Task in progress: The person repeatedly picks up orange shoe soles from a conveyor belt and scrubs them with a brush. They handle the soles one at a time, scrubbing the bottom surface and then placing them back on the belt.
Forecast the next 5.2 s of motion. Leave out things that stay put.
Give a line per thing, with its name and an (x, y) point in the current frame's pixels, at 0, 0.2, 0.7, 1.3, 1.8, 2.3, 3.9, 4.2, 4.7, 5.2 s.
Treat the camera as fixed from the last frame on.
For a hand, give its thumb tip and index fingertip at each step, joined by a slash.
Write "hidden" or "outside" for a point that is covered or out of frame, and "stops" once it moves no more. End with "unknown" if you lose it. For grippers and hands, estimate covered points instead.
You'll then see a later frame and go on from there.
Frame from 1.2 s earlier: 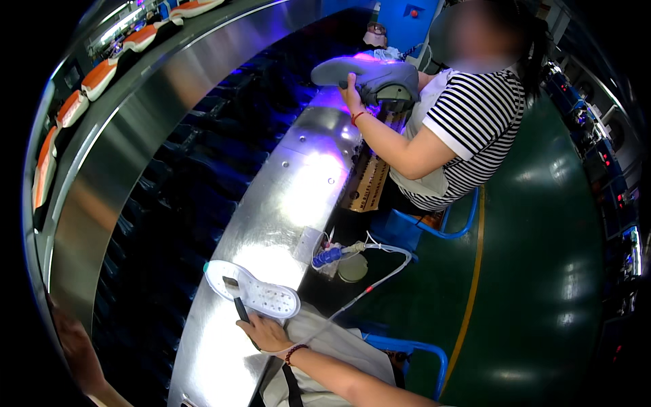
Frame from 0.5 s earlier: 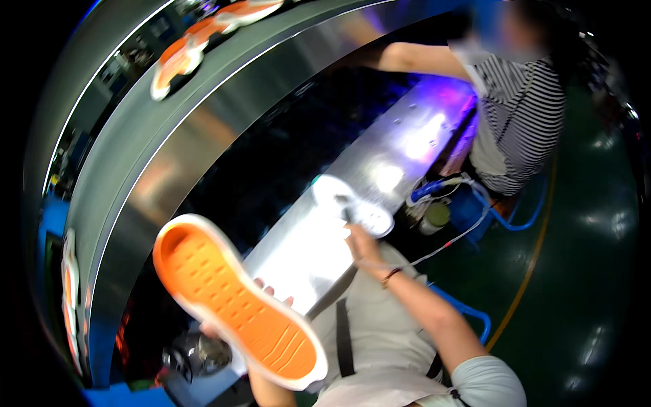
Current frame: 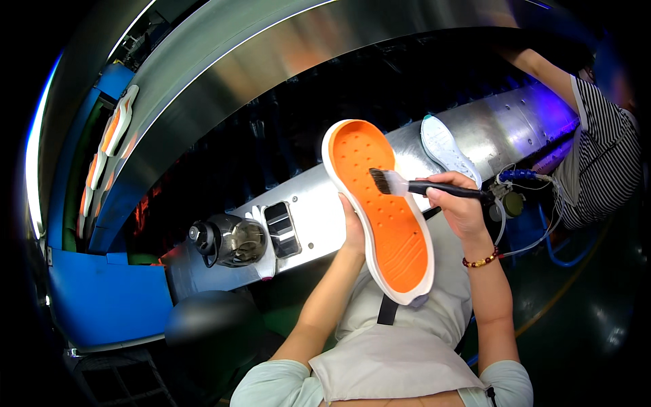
orange and white shoe sole: (384, 212) (390, 215) (400, 217) (395, 217) (377, 199) (345, 169) (371, 123) (376, 127) (401, 142) (423, 223)
black-handled brush with hose: (425, 187) (421, 173) (414, 167) (424, 170) (429, 224) (435, 245) (415, 264) (432, 228) (442, 259) (457, 276)
left hand: (335, 195)/(376, 176) (338, 198)/(387, 177) (352, 187)/(398, 172) (335, 183)/(385, 161) (309, 174)/(350, 145) (271, 168)/(301, 126) (308, 185)/(350, 146) (313, 176)/(353, 142) (327, 161)/(370, 144) (373, 201)/(397, 213)
right hand: (433, 192)/(429, 178) (426, 173)/(420, 166) (409, 170)/(408, 161) (415, 184)/(410, 173) (421, 229)/(414, 217) (428, 253)/(422, 240) (423, 257)/(423, 247) (430, 252)/(428, 239) (425, 278)/(420, 269) (450, 275)/(444, 274)

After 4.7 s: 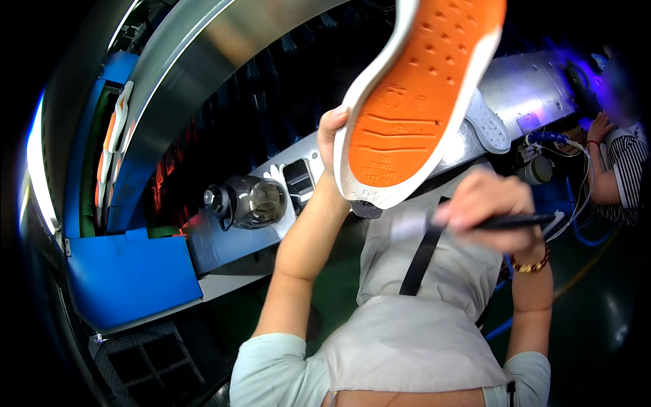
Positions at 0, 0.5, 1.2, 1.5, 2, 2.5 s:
orange and white shoe sole: (419, 90) (446, 180) (429, 168) (388, 159) (436, 160) (422, 154)
black-handled brush with hose: (466, 222) (482, 242) (494, 195) (480, 274) (475, 144) (429, 158)
left hand: (338, 112)/(385, 92) (391, 154)/(419, 168) (342, 157)/(383, 161) (324, 132)/(373, 132) (401, 140)/(440, 141) (373, 136)/(412, 125)
right hand: (447, 242)/(442, 232) (474, 241)/(468, 239) (492, 209)/(485, 203) (485, 276)/(488, 272) (477, 145)/(474, 135) (430, 158)/(429, 149)

